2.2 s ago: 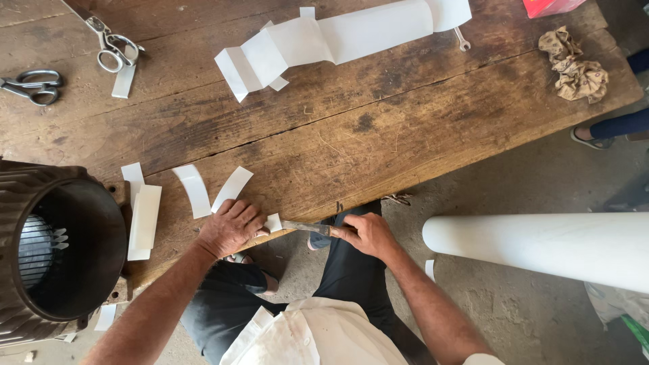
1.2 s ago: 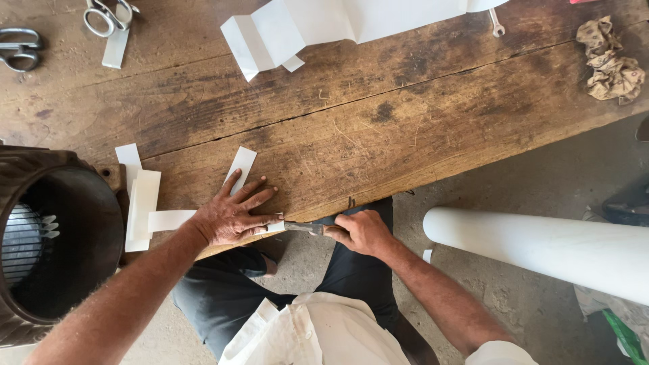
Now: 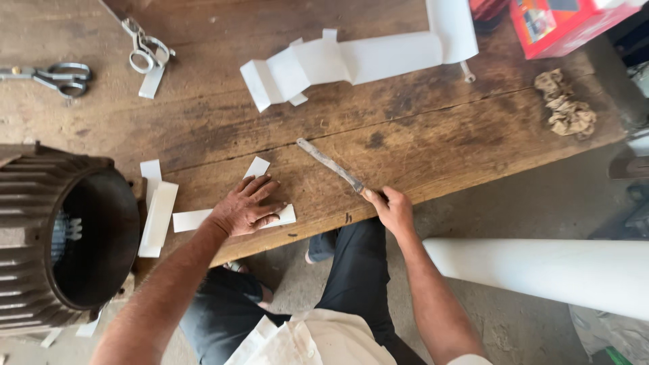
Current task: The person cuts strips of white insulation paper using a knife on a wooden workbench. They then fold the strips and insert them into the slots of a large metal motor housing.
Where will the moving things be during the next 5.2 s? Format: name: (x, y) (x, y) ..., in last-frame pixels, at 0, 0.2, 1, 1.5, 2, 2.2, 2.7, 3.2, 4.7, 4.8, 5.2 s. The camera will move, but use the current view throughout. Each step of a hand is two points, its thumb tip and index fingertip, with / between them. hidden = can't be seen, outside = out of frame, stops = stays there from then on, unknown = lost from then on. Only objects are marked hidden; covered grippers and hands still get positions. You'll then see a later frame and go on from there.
wooden-handled knife: (343, 173) (335, 155) (346, 156) (346, 156) (346, 156) (346, 156) (346, 156) (350, 150) (363, 140) stops
white paper strip: (255, 172) (259, 159) (262, 169) (262, 159) (280, 160) (280, 161) (273, 152) (303, 123) (317, 94) (315, 95) (314, 31)
white paper strip: (281, 216) (289, 194) (251, 199) (277, 177) (275, 182) (269, 180) (283, 190) (308, 147) (300, 111) (299, 110) (303, 95)
left hand: (274, 220)/(283, 206) (283, 197)/(287, 178) (244, 200)/(222, 178) (259, 155)/(247, 141) (249, 139)/(258, 131) (244, 143)/(251, 135) (297, 201)/(280, 169) (307, 159)/(297, 136) (328, 166)/(307, 133) (336, 150)/(310, 119) (335, 137)/(316, 104)
right hand: (368, 192)/(378, 197) (347, 184)/(364, 164) (262, 194)/(271, 169) (278, 183)/(288, 161) (272, 194)/(281, 173) (268, 194)/(284, 174) (281, 169)/(289, 160) (348, 158)/(358, 150) (364, 157)/(370, 149) stops

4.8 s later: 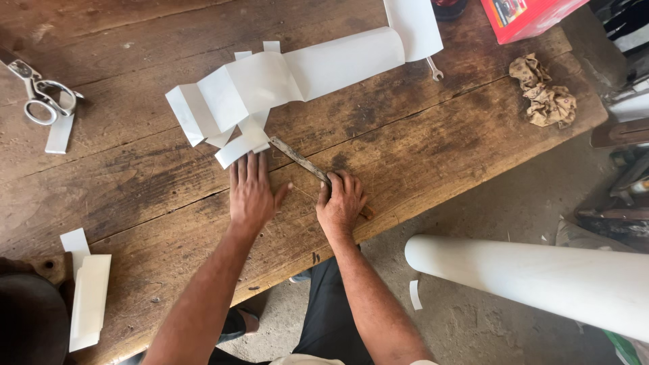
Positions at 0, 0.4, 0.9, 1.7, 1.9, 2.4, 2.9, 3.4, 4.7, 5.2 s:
wooden-handled knife: (317, 174) (318, 175) (318, 176) (315, 179) (318, 184) (317, 197) (320, 190) (320, 190) (280, 302) (273, 310)
white paper strip: (253, 132) (239, 57) (243, 48) (236, 51) stops
white paper strip: (239, 148) (242, 128) (244, 125) (240, 128) stops
folded white insulation paper: (88, 305) (88, 305) (88, 305) (74, 289) (88, 270) (110, 271) (174, 268) (208, 252) (248, 286) (254, 292)
folded white insulation paper: (93, 296) (93, 296) (93, 296) (74, 285) (88, 270) (108, 272) (195, 273) (195, 200) (199, 214) (199, 214)
left hand: (291, 181)/(258, 148) (290, 166)/(263, 130) (289, 158)/(262, 125) (113, 325)/(68, 315) (108, 297)/(59, 280) (97, 298)/(78, 280) (175, 284)/(163, 283) (214, 268)/(204, 261) (241, 302)/(261, 282) (244, 302)/(266, 284)
right hand: (324, 184)/(331, 175) (323, 185)/(329, 176) (323, 184)/(329, 176) (325, 190)/(333, 179) (329, 201)/(342, 187) (321, 227)/(332, 210) (215, 259)/(217, 251) (234, 205)/(231, 178) (292, 297)/(310, 288) (284, 308)/(303, 304)

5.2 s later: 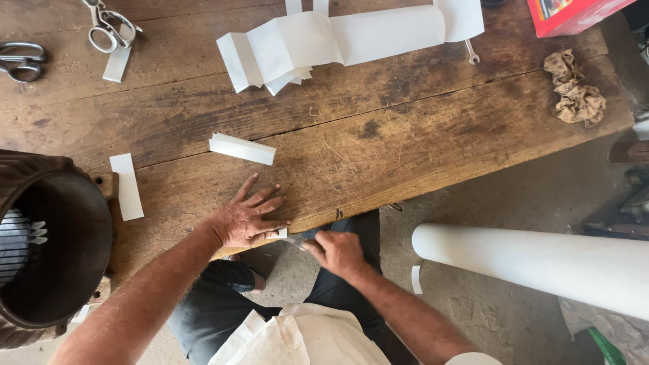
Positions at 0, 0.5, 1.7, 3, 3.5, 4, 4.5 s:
wooden-handled knife: (296, 241) (244, 289) (293, 235) (239, 261) (238, 257) (319, 224) (312, 225)
folded white insulation paper: (277, 233) (274, 229) (277, 227) (241, 216) (239, 215) (262, 215) (262, 219)
left hand: (269, 237)/(291, 223) (272, 241)/(282, 214) (268, 238)/(286, 219) (234, 205)/(234, 187) (225, 194)/(222, 170) (250, 231)/(255, 211) (255, 233)/(270, 218)
right hand: (304, 247)/(321, 247) (254, 293)/(274, 284) (301, 242)/(320, 241) (252, 263)/(254, 219) (252, 261)/(254, 219) (345, 228)/(349, 229) (320, 228)/(340, 224)

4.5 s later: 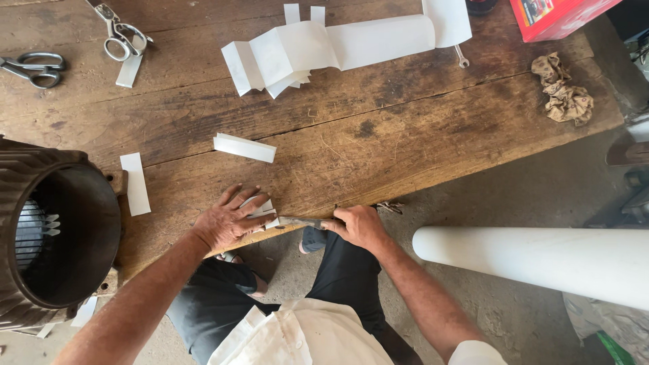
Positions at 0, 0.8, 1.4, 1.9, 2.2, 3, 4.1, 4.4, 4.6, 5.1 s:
wooden-handled knife: (314, 223) (230, 243) (239, 294) (275, 234) (318, 187) (344, 112) stops
folded white insulation paper: (266, 217) (266, 219) (249, 212) (247, 163) (245, 160) (249, 156) (298, 103) (292, 107) (286, 114) (316, 77)
folded white insulation paper: (244, 148) (244, 148) (244, 148) (244, 148) (244, 148) (237, 122) (309, 137) (315, 133) (301, 137) (301, 137)
left hand: (259, 231)/(273, 216) (258, 237)/(276, 217) (251, 237)/(263, 202) (254, 174)/(254, 147) (237, 207)/(228, 165) (246, 190)/(245, 166) (293, 137)/(293, 105) (289, 137)/(283, 89) (264, 153)/(254, 115) (254, 202)/(237, 172)
right hand: (323, 226)/(342, 223) (251, 252)/(268, 252) (252, 289)/(273, 280) (308, 241)/(322, 240) (340, 203)/(349, 205) (260, 131)/(261, 118) (333, 161)/(337, 160) (323, 143)/(324, 137) (291, 141)/(282, 121) (303, 86)/(307, 79)

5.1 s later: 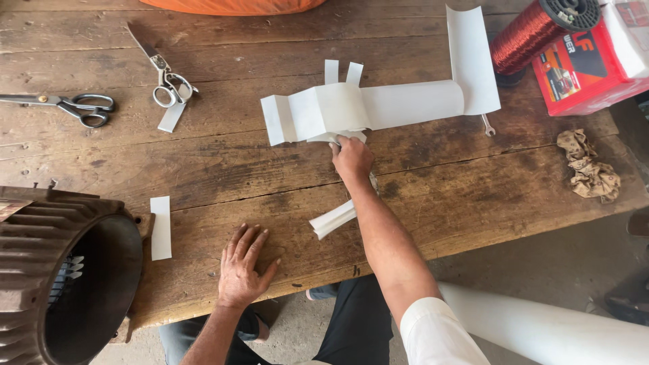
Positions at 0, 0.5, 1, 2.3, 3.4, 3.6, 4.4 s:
wooden-handled knife: (374, 184) (376, 190) (380, 218) (326, 295) (250, 340) (282, 341) (352, 285)
folded white insulation paper: (345, 137) (351, 153) stops
folded white insulation paper: (334, 218) (334, 218) (370, 290) (296, 310) (296, 314) (288, 313) (291, 283)
left hand: (277, 260)/(264, 229) (292, 253)/(285, 233) (349, 256)/(353, 254) (277, 286)/(280, 274) (279, 305)/(297, 274) (276, 301)/(288, 263) (276, 258)/(291, 237)
right hand: (332, 145)/(337, 139) (375, 206)/(383, 204) (383, 245)/(393, 243) (332, 294)/(351, 296) (249, 340)/(271, 333) (301, 340)/(320, 335) (377, 297)/(381, 298)

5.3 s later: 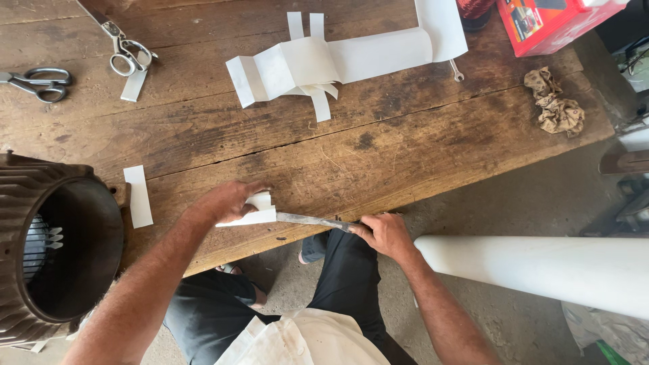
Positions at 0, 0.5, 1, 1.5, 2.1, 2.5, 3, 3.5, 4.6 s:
wooden-handled knife: (330, 223) (330, 224) (312, 239) (299, 248) (222, 283) (257, 279) (240, 256) (256, 209) (242, 162)
folded white insulation paper: (253, 211) (257, 216) (249, 222) (247, 226) (247, 224) (251, 203) (243, 192) (236, 198) (182, 224)
left hand: (259, 211)/(275, 186) (256, 226)/(273, 213) (264, 242)/(279, 228) (271, 242)/(286, 230) (268, 238)/(284, 224) (260, 209)/(263, 179) (231, 171)/(237, 147) (232, 218)/(237, 199) (227, 211)/(228, 197)
right hand: (352, 231)/(369, 230) (350, 230)/(369, 230) (320, 242)/(338, 243) (305, 251)/(322, 253) (232, 284)/(254, 280) (274, 288)/(283, 272) (251, 247)/(244, 213) (261, 201)/(272, 197) (184, 235)/(192, 198)

